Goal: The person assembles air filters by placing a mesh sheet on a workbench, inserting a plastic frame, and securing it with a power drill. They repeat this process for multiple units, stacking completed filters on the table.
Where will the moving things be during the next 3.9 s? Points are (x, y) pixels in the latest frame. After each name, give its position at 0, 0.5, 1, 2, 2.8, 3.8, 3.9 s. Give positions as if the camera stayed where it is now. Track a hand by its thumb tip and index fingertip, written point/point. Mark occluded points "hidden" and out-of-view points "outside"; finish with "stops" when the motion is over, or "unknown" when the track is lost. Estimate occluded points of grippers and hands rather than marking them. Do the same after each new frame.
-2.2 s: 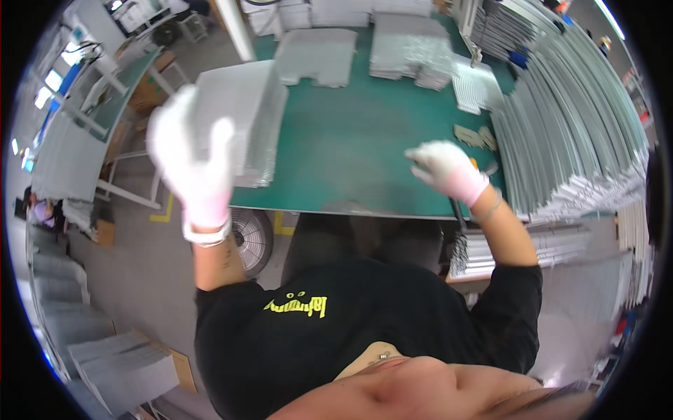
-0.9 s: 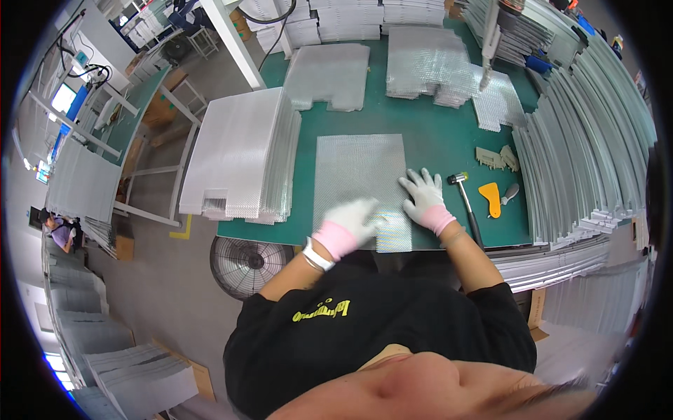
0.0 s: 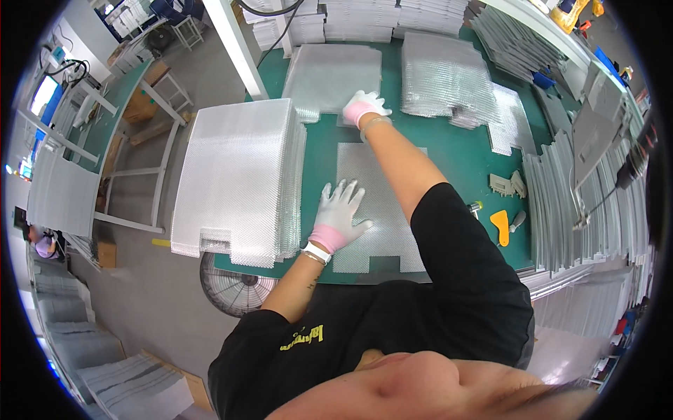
notched metal mesh sheet: (334, 78) (328, 79) (389, 100) (388, 208) stops
left hand: (368, 222)/(360, 189) (367, 221)/(359, 188) (334, 205)/(327, 173) (348, 235)/(326, 204) (346, 237)/(320, 205) (346, 258)/(333, 230) (348, 259)/(335, 230)
right hand: (353, 109)/(363, 99) (353, 58)/(367, 32) (457, 123)/(461, 92) (419, 245)/(427, 223) (417, 246)/(422, 227) (480, 95)/(490, 92) (481, 95)/(489, 92)

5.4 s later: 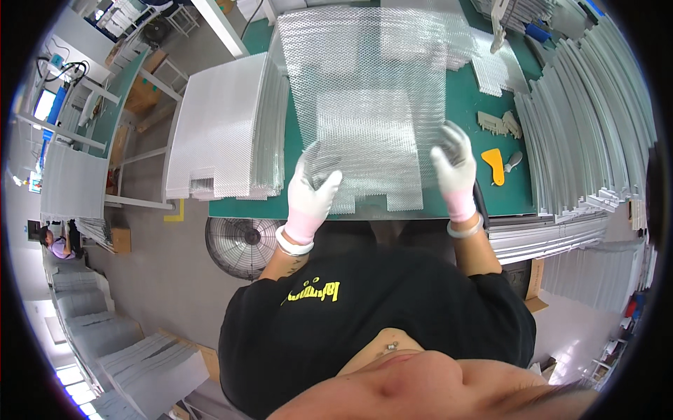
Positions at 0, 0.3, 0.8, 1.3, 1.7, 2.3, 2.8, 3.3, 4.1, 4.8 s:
notched metal mesh sheet: (368, 94) (367, 135) (366, 145) (361, 145) (361, 145) (361, 145) hidden hidden hidden hidden
notched metal mesh sheet: (319, 40) (319, 40) (319, 40) (319, 40) (310, 38) (343, 68) (367, 125) (364, 138) stops
left hand: (333, 171)/(317, 145) (337, 185)/(310, 160) (336, 187)/(310, 161) (339, 189)/(333, 159) (344, 190)/(337, 162) (330, 161)/(326, 145) (338, 176)/(306, 147) (338, 177)/(312, 152) (329, 195)/(313, 163) (334, 209)/(322, 178)
right hand: (434, 149)/(444, 125) (417, 182)/(423, 155) (409, 187)/(413, 164) (392, 129)/(391, 115) (343, 47)/(346, 39) (418, 99)/(424, 69) (416, 167)/(428, 135) (405, 170)/(413, 146) (487, 78)/(499, 82) (484, 62)/(503, 69)

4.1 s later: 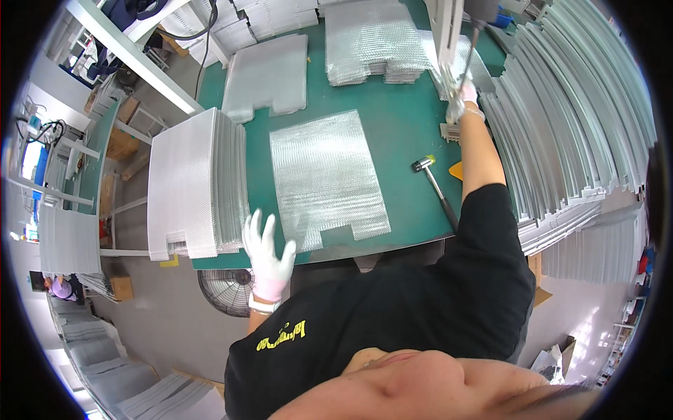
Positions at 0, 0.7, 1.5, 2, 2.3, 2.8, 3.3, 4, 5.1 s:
notched metal mesh sheet: (454, 61) (445, 57) (405, 12) (304, 145) (315, 175) (320, 175) (326, 182) (328, 200) (331, 203)
beige plastic latch: (450, 132) (450, 132) (450, 132) (450, 132) (450, 132) (450, 132) (448, 127) (351, 275) (351, 268)
left hand: (296, 241)/(273, 214) (304, 253)/(285, 226) (312, 233)/(308, 210) (288, 213)/(270, 190) (311, 226)/(281, 198) (312, 228)/(288, 201) (312, 232)/(301, 197) (324, 261)/(336, 257) (340, 260)/(345, 273)
right hand: (444, 81)/(459, 81) (439, 64)/(461, 66) (426, 71)/(454, 53) (374, 197)/(396, 151) (370, 208)/(383, 170) (370, 213)/(379, 185) (455, 130)/(448, 116) (355, 276)/(352, 267) (376, 244)/(371, 252)

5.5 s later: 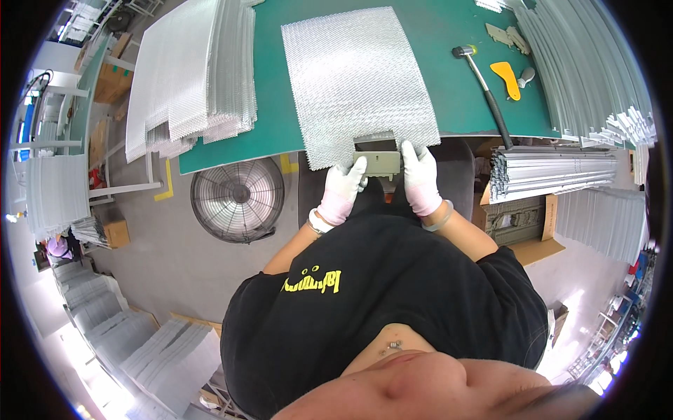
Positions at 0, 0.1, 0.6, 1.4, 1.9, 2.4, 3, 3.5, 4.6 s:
notched metal mesh sheet: (357, 84) (357, 83) (357, 83) (374, 101) (377, 107) (371, 61) stops
beige plastic latch: (377, 164) (377, 163) (375, 162) (416, 171) (420, 174) (387, 111) (373, 113) stops
bendable aluminum frame strip: hidden hidden hidden hidden hidden hidden (560, 173) (444, 191) (451, 198)
left hand: (364, 158)/(370, 168) (363, 157)/(369, 166) (356, 162)/(357, 163) (408, 150)/(421, 116) (412, 160)/(425, 130) (387, 108)/(410, 87) (400, 205)/(411, 194) (432, 198)/(439, 173) (375, 182)/(358, 156)
right hand: (404, 141)/(398, 148) (404, 141)/(397, 148) (400, 144)/(394, 151) (423, 161)/(411, 157) (428, 156)/(421, 154) (473, 162)/(470, 154) (511, 169)/(511, 167) (409, 235)/(422, 218) (453, 91)/(439, 91)

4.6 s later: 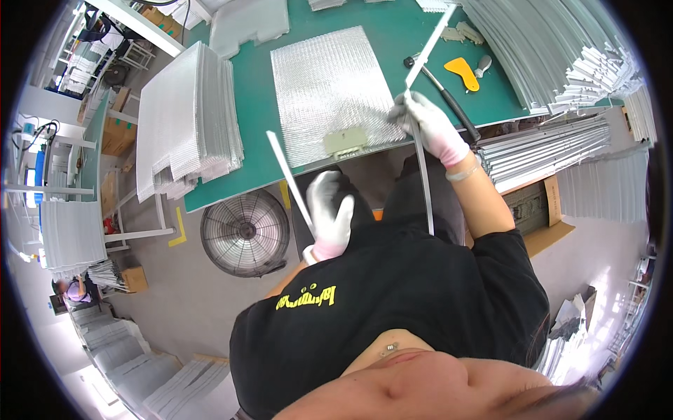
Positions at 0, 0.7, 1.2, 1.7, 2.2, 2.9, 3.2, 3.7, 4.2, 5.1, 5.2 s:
notched metal mesh sheet: (334, 94) (327, 70) (331, 69) (332, 70) (319, 81) (327, 76) (344, 50) (259, 22) outside outside outside
beige plastic latch: (345, 141) (332, 114) (335, 110) (335, 111) (334, 117) (356, 117) (378, 118) (314, 134) (317, 41) (329, 50) (332, 54)
bendable aluminum frame strip: (427, 199) (422, 200) (423, 199) (426, 205) (440, 200) (429, 234) (436, 236) (373, 225) (342, 147) (336, 142) (339, 142)
left hand: (352, 197)/(334, 176) (388, 105)/(397, 110) (388, 98)/(399, 100) (385, 93)/(397, 95) (383, 98)/(396, 94) (298, 140)/(276, 106) (308, 137)/(293, 117) (219, 174)/(203, 153) (204, 77)/(183, 62) (223, 94)/(196, 73) (226, 96)/(199, 72)
right hand: (409, 99)/(398, 103) (410, 142)/(402, 120) (414, 142)/(407, 120) (416, 150)/(411, 126) (402, 109)/(399, 97) (412, 100)/(400, 92) (437, 108)/(423, 93) (412, 102)/(392, 55) (411, 5)/outside (422, 20)/outside (424, 24)/outside

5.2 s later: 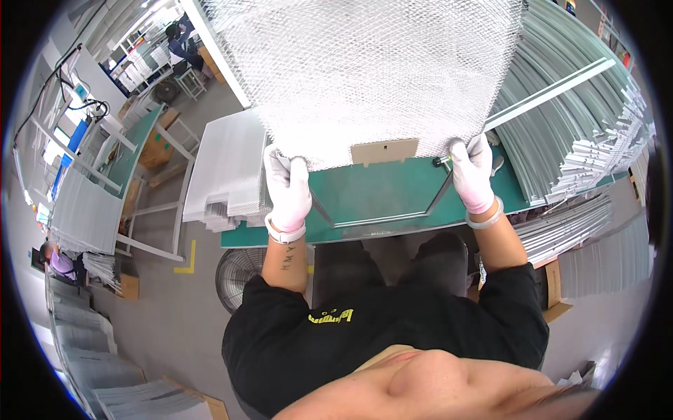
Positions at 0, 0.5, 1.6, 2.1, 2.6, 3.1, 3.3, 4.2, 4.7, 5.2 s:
notched metal mesh sheet: (370, 71) (372, 73) (371, 87) (370, 120) (375, 149) (372, 148) (376, 149) (384, 159) (386, 173) (394, 287)
beige plastic latch: (384, 151) (384, 154) (380, 169) (380, 186) (380, 208) (379, 206) (379, 205) (386, 204) (389, 212) (392, 218)
bendable aluminum frame strip: (381, 219) (380, 219) (382, 209) (377, 206) (380, 213) (381, 211) (380, 212) (387, 209) (390, 204) (385, 210)
left hand: (299, 164)/(284, 138) (306, 160)/(296, 135) (301, 150)/(295, 128) (313, 169)/(307, 154) (332, 193)/(325, 177) (337, 195)/(325, 179) (332, 180)/(325, 165) (302, 147)/(300, 139) (304, 178)/(301, 171) (380, 252)/(383, 225)
right hand: (452, 138)/(453, 114) (451, 140)/(452, 116) (446, 133)/(449, 132) (443, 155)/(442, 138) (425, 185)/(426, 170) (423, 183)/(424, 168) (423, 184)/(423, 168) (453, 121)/(449, 118) (462, 148)/(461, 141) (467, 305)/(477, 297)

